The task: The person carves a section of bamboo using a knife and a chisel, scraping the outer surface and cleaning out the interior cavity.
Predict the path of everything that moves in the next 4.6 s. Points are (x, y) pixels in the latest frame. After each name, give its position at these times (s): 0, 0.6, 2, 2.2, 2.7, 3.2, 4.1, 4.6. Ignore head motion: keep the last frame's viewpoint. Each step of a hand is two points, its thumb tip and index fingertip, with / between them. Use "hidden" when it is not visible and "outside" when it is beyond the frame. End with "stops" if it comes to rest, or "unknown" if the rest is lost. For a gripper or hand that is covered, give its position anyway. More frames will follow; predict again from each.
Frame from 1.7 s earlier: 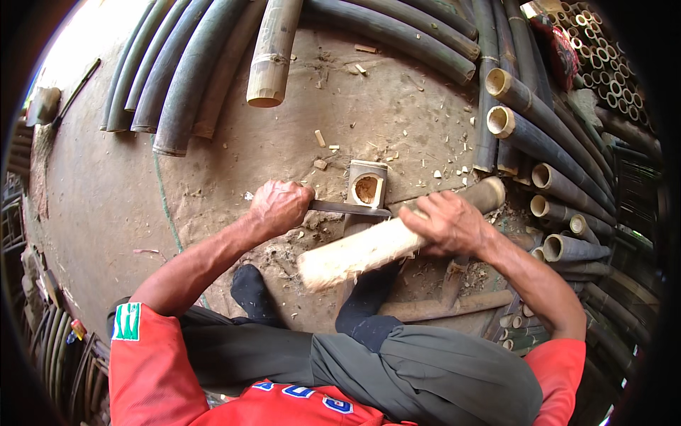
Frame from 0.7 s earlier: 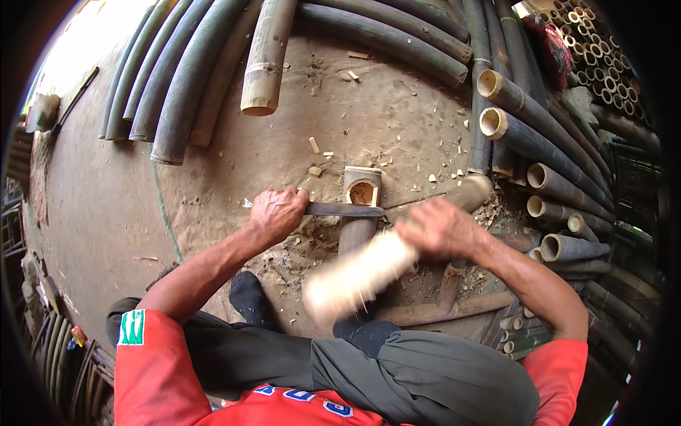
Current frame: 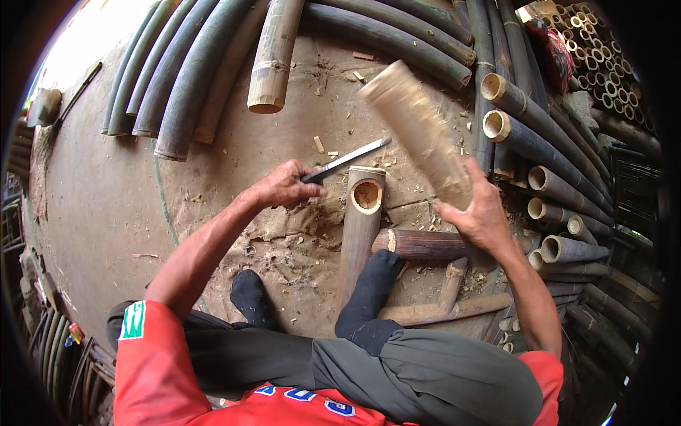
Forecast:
straight knife with black handle: (328, 169) (331, 182) (329, 183) (313, 198) (305, 175) (308, 173) (297, 182) (299, 208)
frayed bamboo mallet: (438, 165) (438, 226) (426, 239) (440, 223) (423, 204) (399, 195) (391, 210) (399, 193)
left hand: (323, 198)/(314, 192) (330, 186)/(310, 183) (329, 188)/(306, 184) (322, 209)/(302, 200) (304, 183)/(276, 180) (304, 183)/(277, 177) (299, 191)/(275, 187) (284, 210)/(280, 203)
right hand: (437, 208)/(455, 163) (435, 242)/(447, 215) (419, 248)/(433, 224) (430, 242)/(441, 213) (410, 229)/(433, 189) (386, 229)/(405, 188) (384, 231)/(394, 185) (408, 235)/(415, 189)

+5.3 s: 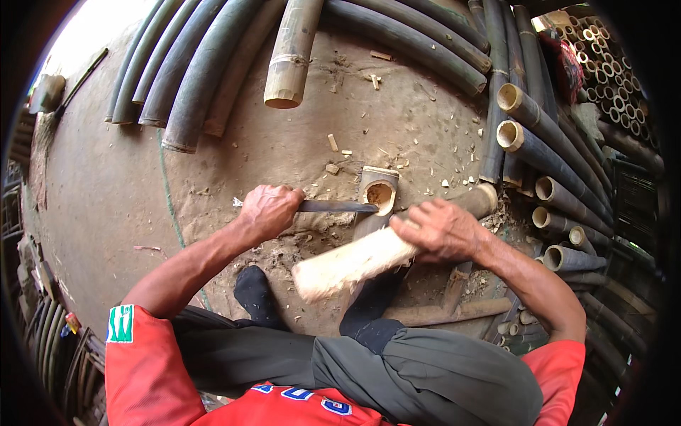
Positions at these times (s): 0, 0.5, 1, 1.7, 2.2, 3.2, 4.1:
straight knife with black handle: (309, 206) (307, 200) (318, 177) (335, 206) (331, 198) (347, 185) (270, 166)
frayed bamboo mallet: (399, 241) (404, 217) (393, 254) (416, 235) (428, 210) (446, 249) (415, 142)
left hand: (289, 204)/(288, 203) (286, 198)/(288, 195) (308, 191)/(300, 191) (316, 203)/(313, 201) (318, 199)/(315, 195) (349, 190)/(321, 183) (341, 178)/(344, 152)
right hand: (415, 249)/(395, 217) (412, 231)/(394, 201) (404, 268)/(385, 234) (434, 242)/(418, 214) (440, 223)/(429, 196) (438, 265)/(451, 237) (468, 212)/(485, 188)

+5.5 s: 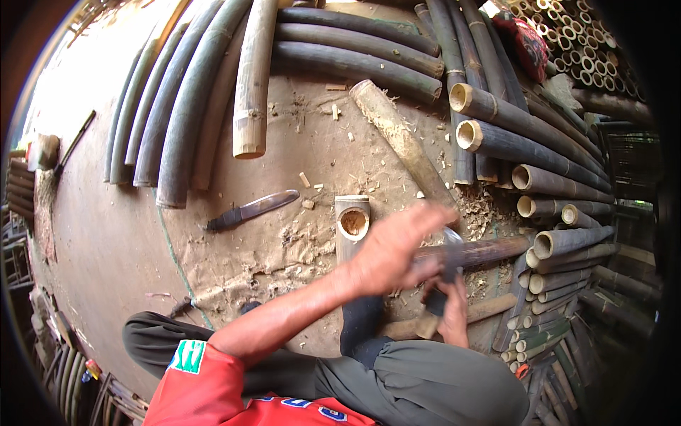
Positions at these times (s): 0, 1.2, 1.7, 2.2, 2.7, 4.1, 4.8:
curved carving knife with wrapped wooden handle: (441, 285) (372, 185) (418, 246) (404, 233) (390, 264) (320, 254) (328, 259)
left hand: (428, 254)/(447, 212) (369, 201)/(332, 156) (409, 252)/(416, 190) (412, 237)/(396, 188) (384, 266)/(402, 233) (280, 261)/(281, 253) (289, 277)/(288, 265)
right hand: (440, 284)/(437, 268) (361, 194)/(362, 188) (400, 256)/(391, 238) (402, 242)/(392, 226) (375, 247)/(371, 242) (341, 242)/(321, 247) (343, 247)/(324, 255)

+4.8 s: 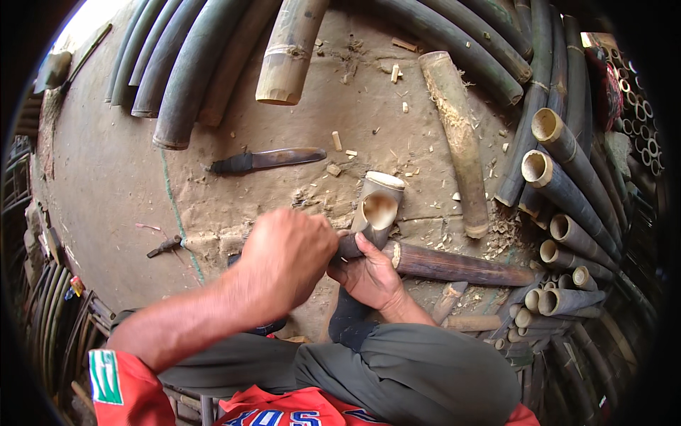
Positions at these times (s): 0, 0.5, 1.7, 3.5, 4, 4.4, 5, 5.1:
curved carving knife with wrapped wooden handle: (343, 246) (372, 282) (337, 221) (313, 232) (343, 208) (359, 203) (362, 218) (364, 224)
left hand: (296, 257)/(298, 243) (371, 307)/(354, 284) (311, 235)/(305, 225) (300, 254)/(290, 233) (325, 209)/(325, 203) (328, 193)/(331, 183) (343, 212)/(344, 209) (348, 217)/(350, 216)
right hand: (362, 234)/(339, 237) (382, 238)/(373, 249) (372, 208)/(362, 207) (354, 214)/(343, 212) (368, 204)/(360, 200) (372, 199)/(364, 192) (381, 202)/(369, 196) (383, 201)/(370, 197)

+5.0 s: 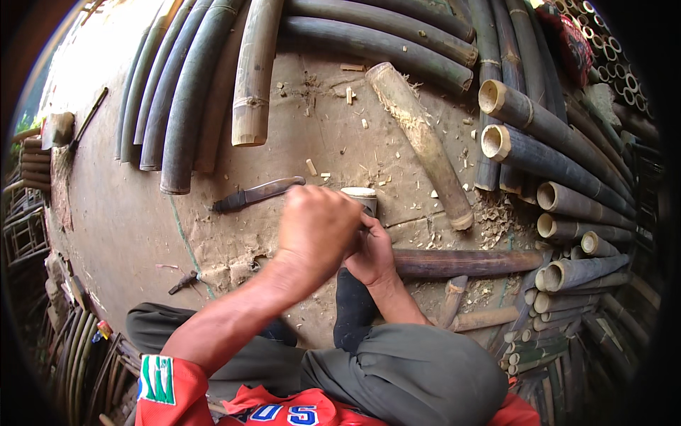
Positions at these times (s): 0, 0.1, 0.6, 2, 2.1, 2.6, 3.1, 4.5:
curved carving knife with wrapped wooden handle: (343, 228) (345, 233) (329, 247) (346, 244) (353, 281) (415, 219) (420, 235) (413, 225)
left hand: (321, 224)/(321, 221) (325, 227)/(327, 226) (291, 253)/(290, 245) (327, 260)/(320, 259) (335, 302)/(332, 294) (416, 229)/(443, 187) (417, 244)/(450, 215) (418, 230)/(410, 163)
right hand: (361, 212)/(349, 209) (363, 211)/(350, 209) (348, 236)/(333, 237) (357, 233)/(338, 229) (359, 253)/(347, 252) (412, 209)/(417, 203) (414, 216)/(416, 207) (415, 221)/(411, 208)

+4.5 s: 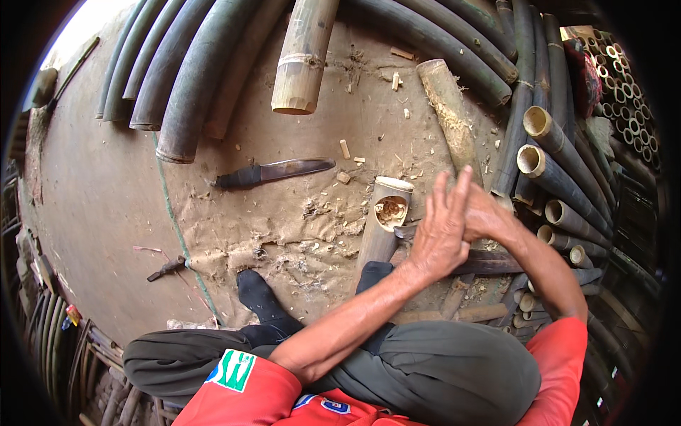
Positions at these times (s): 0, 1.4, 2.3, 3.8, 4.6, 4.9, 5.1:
curved carving knife with wrapped wooden handle: (447, 226) (426, 265) (356, 286) (343, 235) (435, 229) (441, 206) (427, 187)
left hand: (451, 231)/(466, 168) (419, 277)/(448, 244) (344, 310)/(343, 269) (327, 254)/(320, 237) (439, 247)/(479, 222) (439, 214)/(464, 171) (425, 199)/(424, 149)
right hand: (443, 221)/(440, 208) (407, 260)/(404, 247) (394, 257)/(378, 261) (381, 214)/(362, 219) (424, 229)/(430, 214) (427, 203)/(428, 190) (404, 188)/(404, 177)

